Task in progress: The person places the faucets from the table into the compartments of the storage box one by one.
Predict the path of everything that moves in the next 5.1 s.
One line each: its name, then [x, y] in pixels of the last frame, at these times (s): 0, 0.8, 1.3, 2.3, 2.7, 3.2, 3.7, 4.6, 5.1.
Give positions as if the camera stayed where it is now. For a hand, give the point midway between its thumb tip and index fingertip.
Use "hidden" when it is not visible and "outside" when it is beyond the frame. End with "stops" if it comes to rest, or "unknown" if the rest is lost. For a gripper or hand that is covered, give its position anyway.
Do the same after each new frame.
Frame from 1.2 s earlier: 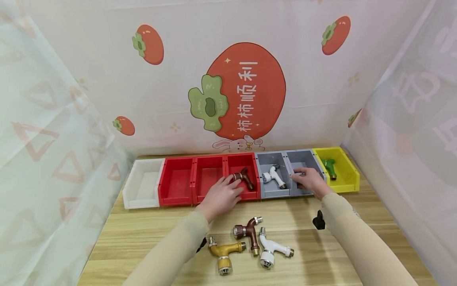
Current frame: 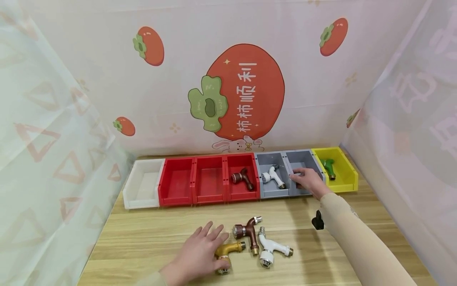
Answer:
yellow faucet: [227, 252] [221, 239] [222, 238] [209, 238] [202, 234] [201, 234] [203, 221] [209, 192] [210, 179]
left hand: [226, 250] [216, 247] [233, 244] [217, 253] [209, 251] [206, 256] [206, 242] [210, 211] [212, 199]

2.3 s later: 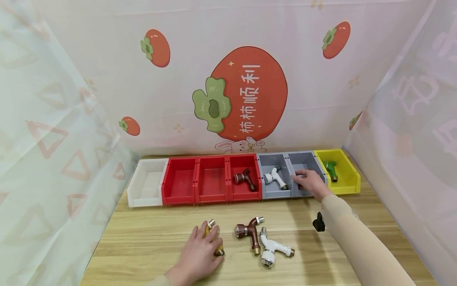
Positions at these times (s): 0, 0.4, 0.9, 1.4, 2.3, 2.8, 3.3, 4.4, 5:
yellow faucet: [211, 237] [205, 233] [204, 232] [205, 220] [212, 192] [213, 179] [212, 175] stops
left hand: [219, 252] [211, 250] [208, 254] [208, 240] [213, 210] [215, 198] [214, 193] stops

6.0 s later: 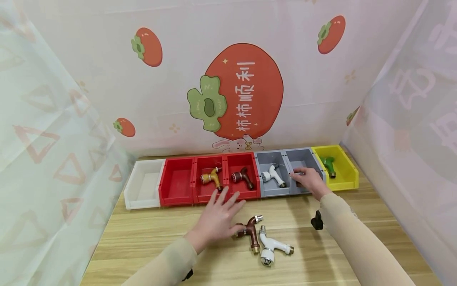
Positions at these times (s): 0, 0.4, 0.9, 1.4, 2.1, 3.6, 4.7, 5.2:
brown faucet: [250, 230] [250, 230] [251, 230] [246, 228] [237, 224] [180, 178] stops
left hand: [242, 215] [259, 243] [256, 248] [250, 246] [239, 244] [184, 194] [181, 190] [182, 191]

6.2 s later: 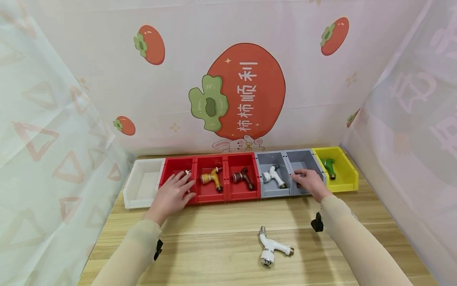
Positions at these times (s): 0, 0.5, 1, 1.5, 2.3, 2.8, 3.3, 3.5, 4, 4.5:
white faucet: [272, 246] [272, 246] [272, 246] [272, 246] [254, 232] [254, 228] [253, 227] [251, 227] [243, 222] [214, 201]
left hand: [191, 189] [236, 217] [268, 249] [269, 265] [248, 244] [260, 243] [259, 247] [258, 247] [246, 243] [217, 220]

